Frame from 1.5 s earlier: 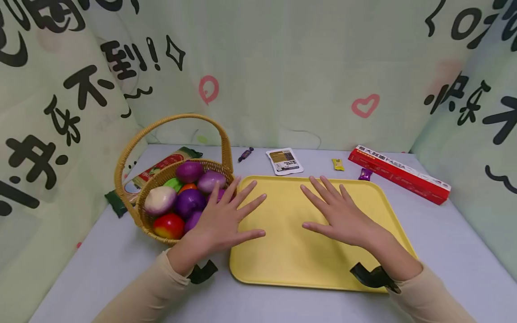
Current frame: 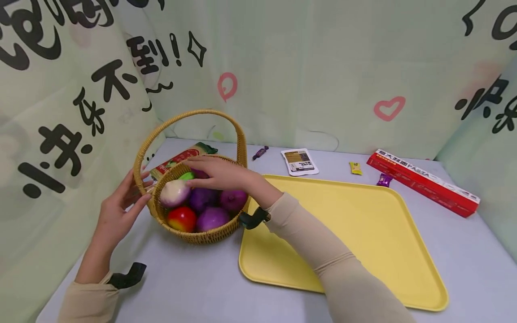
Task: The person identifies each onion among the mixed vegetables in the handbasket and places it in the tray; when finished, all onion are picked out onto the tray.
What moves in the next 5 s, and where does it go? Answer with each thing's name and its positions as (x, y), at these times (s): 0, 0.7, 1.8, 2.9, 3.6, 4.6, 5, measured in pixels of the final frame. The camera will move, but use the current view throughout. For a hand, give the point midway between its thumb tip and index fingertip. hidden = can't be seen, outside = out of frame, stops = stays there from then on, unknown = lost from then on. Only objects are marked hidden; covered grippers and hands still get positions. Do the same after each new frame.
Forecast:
white onion with purple tinge: (174, 193) (171, 194) (179, 181) (270, 174) (278, 182) (275, 190) (278, 191)
right hand: (194, 174) (172, 191) (181, 181) (269, 174) (280, 179) (276, 187) unknown

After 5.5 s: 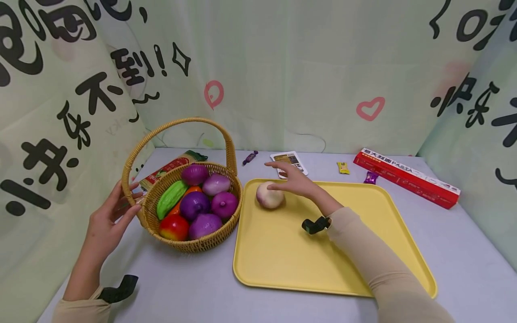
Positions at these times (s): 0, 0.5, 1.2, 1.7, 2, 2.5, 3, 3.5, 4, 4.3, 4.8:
right hand: (273, 175) (277, 170) (266, 167) (241, 166) (222, 168) (199, 165) (195, 160) (198, 169) (195, 177) (190, 174) (191, 173)

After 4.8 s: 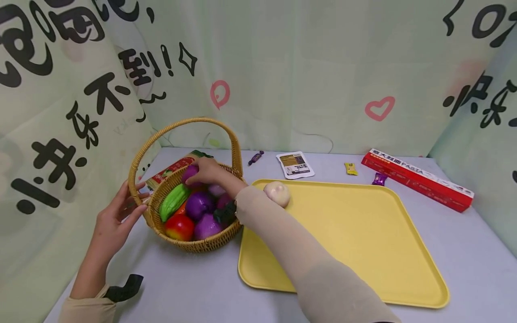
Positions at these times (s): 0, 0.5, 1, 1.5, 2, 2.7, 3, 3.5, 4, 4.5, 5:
deep purple onion: (191, 175) (195, 165) (212, 164) (230, 167) (262, 165) (296, 163) (304, 163) (311, 170) (312, 179) (313, 189) (314, 194)
right hand: (197, 173) (199, 164) (215, 162) (234, 166) (264, 166) (299, 164) (307, 163) (315, 170) (316, 178) (318, 186) (318, 192)

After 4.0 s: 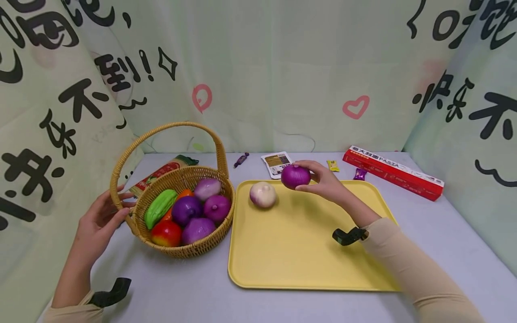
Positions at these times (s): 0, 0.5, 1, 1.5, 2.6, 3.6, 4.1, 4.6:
deep purple onion: (296, 177) (298, 186) (299, 191) stops
right hand: (300, 176) (303, 184) (302, 190) (304, 189) (265, 170) (211, 176) (204, 179) (209, 187)

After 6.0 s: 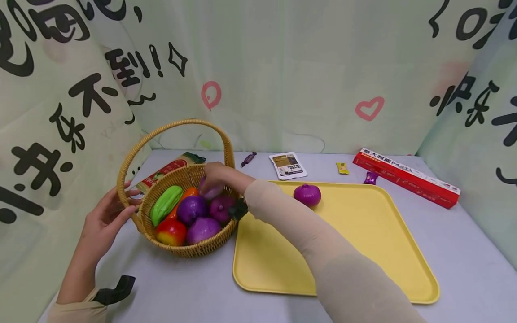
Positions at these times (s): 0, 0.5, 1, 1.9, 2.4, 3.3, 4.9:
light purple onion: (211, 188) (209, 186) (203, 182) (208, 175) (237, 175) (303, 175) (345, 189)
right hand: (213, 186) (207, 184) (204, 181) (212, 177) (240, 176) (308, 174) (350, 185)

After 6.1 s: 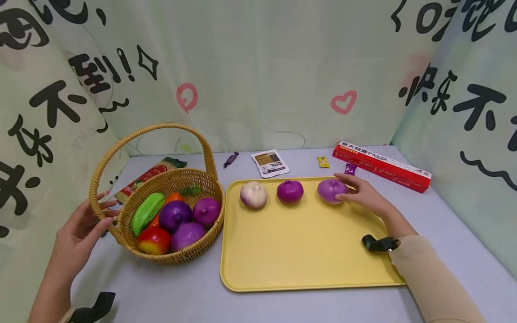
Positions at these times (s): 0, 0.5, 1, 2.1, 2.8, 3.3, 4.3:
right hand: (340, 184) (341, 177) (342, 175) (315, 168) (281, 166) (247, 172) (194, 188)

